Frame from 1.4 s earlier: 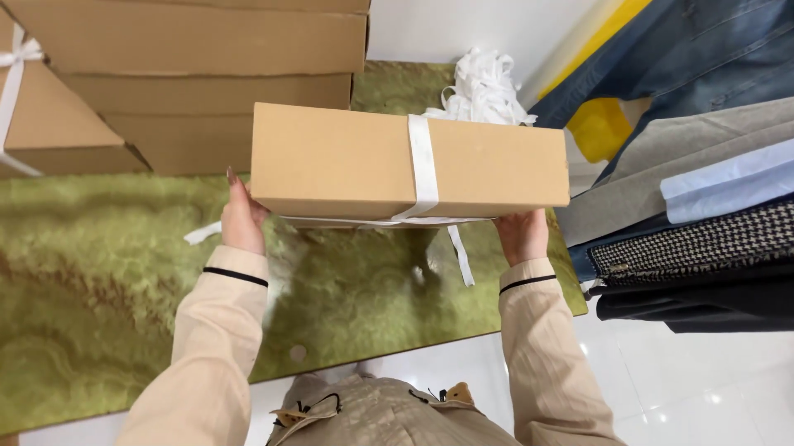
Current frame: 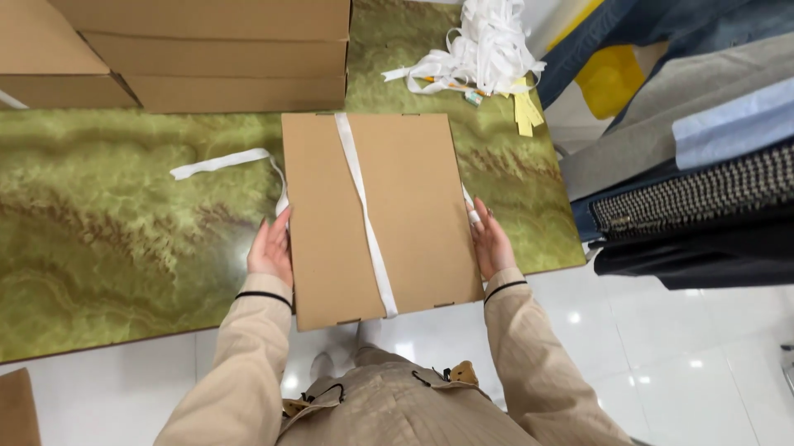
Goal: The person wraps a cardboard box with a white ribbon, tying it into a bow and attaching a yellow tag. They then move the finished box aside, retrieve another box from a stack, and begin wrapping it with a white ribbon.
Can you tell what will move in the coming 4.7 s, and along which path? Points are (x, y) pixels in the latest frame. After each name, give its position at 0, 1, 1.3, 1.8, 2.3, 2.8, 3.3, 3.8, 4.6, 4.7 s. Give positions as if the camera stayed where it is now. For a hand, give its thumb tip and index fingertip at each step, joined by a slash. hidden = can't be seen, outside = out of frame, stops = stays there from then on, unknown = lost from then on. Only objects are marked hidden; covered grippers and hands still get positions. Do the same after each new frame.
left hand: (265, 221)/(286, 208) (294, 185)/(302, 182) (302, 175)/(311, 174) (276, 151)/(282, 138) (278, 137)/(287, 122) (289, 161)/(294, 152) (301, 166)/(306, 155) (307, 170)/(311, 160) (314, 172)/(316, 162) (314, 173)/(316, 162)
right hand: (488, 216)/(478, 200) (475, 107)/(462, 93) (393, 88)/(387, 66) (370, 185)/(377, 181) (361, 195)/(363, 193) (360, 165)/(361, 172) (341, 131)/(345, 137) (347, 133)/(353, 117) (357, 132)/(359, 132) (355, 132)/(360, 133)

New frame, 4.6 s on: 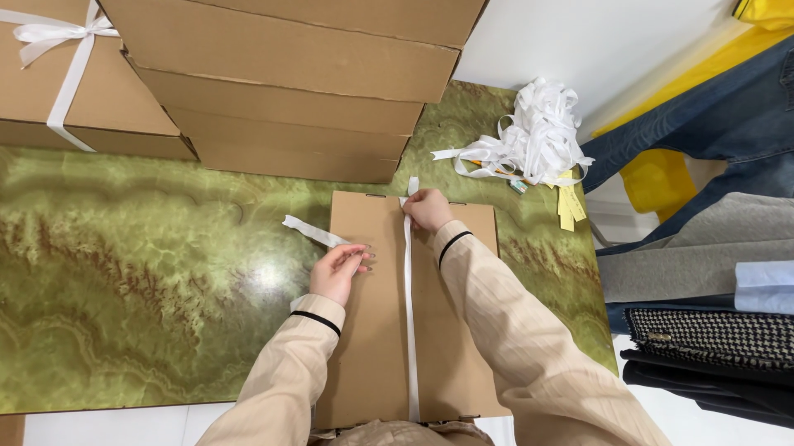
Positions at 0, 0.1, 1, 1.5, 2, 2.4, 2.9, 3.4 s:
right hand: (404, 210)/(406, 210) (402, 210)/(406, 209) (407, 204)/(406, 210) (407, 204)/(407, 207) (409, 203)/(408, 203) (405, 198)/(410, 201) (404, 211)/(410, 204) (411, 220)/(422, 206)

